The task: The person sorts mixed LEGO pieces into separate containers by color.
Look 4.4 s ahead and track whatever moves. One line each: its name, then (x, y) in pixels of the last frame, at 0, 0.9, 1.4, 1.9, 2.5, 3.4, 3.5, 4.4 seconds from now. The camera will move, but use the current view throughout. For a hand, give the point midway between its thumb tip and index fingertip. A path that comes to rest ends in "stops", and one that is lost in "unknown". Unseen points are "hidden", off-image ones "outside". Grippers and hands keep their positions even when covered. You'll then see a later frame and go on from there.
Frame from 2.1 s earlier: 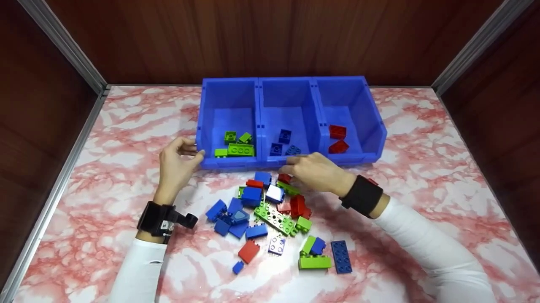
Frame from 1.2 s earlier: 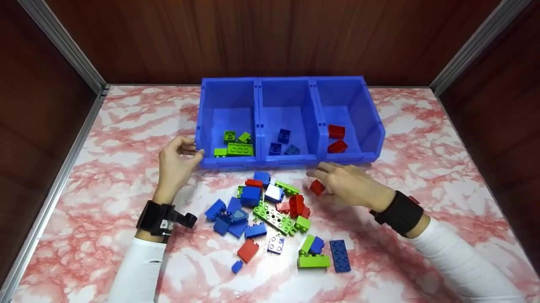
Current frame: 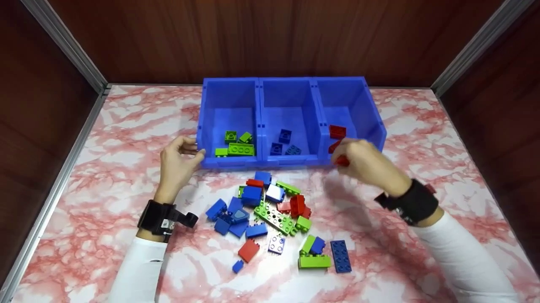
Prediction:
lime green flat brick: (288, 188) (288, 188) (288, 188) (288, 188) (286, 188) (282, 176) (278, 173) (229, 134)
right hand: (339, 164) (334, 134) (338, 131) (317, 141) (287, 176) (287, 176) (284, 173) (234, 132)

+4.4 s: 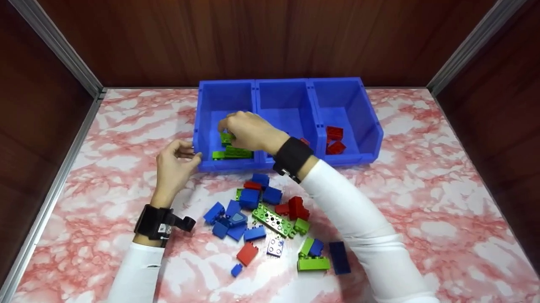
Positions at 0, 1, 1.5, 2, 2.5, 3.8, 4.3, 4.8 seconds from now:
lime green flat brick: (226, 136) (238, 143) stops
dark blue flat plate: (339, 258) (339, 258) (339, 258) (339, 258) (338, 252) (330, 199) (330, 205) (328, 197)
right hand: (230, 134) (244, 140) (298, 179) (331, 239) (337, 252) (326, 200) (333, 211) (328, 203)

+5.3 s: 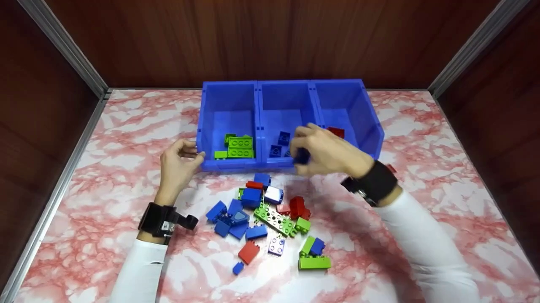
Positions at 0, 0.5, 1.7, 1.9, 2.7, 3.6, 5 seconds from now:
dark blue flat plate: (301, 156) (280, 140) (281, 149) stops
long red brick: (297, 207) (297, 207) (297, 207) (297, 207) (299, 207) (341, 169) (340, 147)
right hand: (300, 162) (280, 143) (284, 158) (294, 181) (302, 213) (343, 174) (340, 147)

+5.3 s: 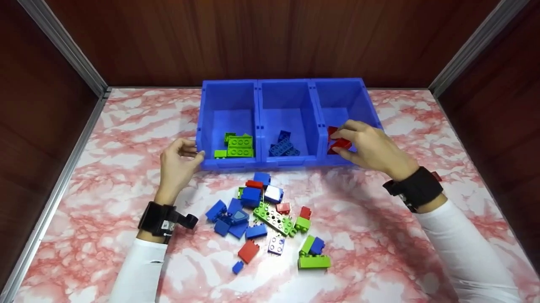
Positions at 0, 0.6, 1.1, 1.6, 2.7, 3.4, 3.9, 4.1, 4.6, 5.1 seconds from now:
glossy blue square brick: (273, 194) (273, 194) (274, 192) (278, 190) (293, 134) hidden hidden hidden (300, 145) (300, 145)
right hand: (336, 143) (291, 174) (273, 191) (278, 188) (300, 135) (300, 138) (283, 162) (285, 174) (284, 202) (287, 206)

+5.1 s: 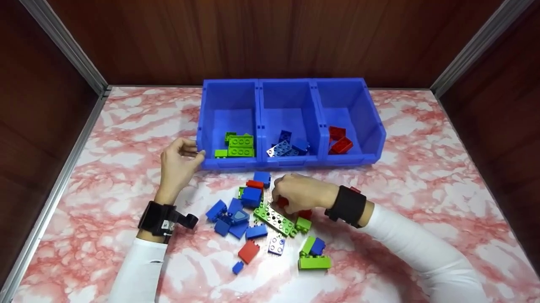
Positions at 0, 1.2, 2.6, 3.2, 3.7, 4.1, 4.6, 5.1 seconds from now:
small red brick: (282, 203) (347, 149) hidden hidden hidden hidden hidden hidden
small red brick: (305, 214) (305, 214) (305, 214) (306, 213) (307, 212) (315, 202) stops
right hand: (287, 207) (347, 152) (331, 172) (311, 210) (313, 211) (320, 203) (315, 200) (318, 208)

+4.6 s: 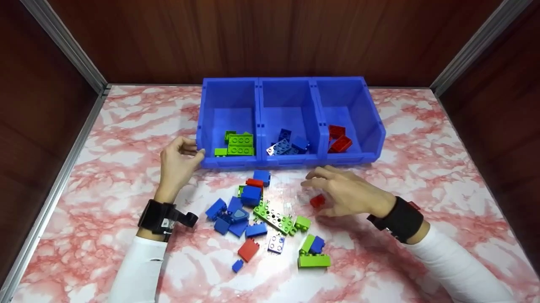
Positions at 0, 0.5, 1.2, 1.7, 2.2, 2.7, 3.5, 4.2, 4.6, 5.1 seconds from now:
small red brick: (317, 201) (317, 204) (342, 151) (335, 128) (334, 127) (338, 131) stops
small lime green brick: (302, 223) (302, 223) (302, 223) (302, 223) (302, 223) (302, 223) (302, 223) (303, 217) (304, 212) (295, 181)
right hand: (315, 199) (317, 206) (339, 154) (339, 126) (335, 127) (339, 118) (313, 184) (302, 219) (303, 217) (292, 186)

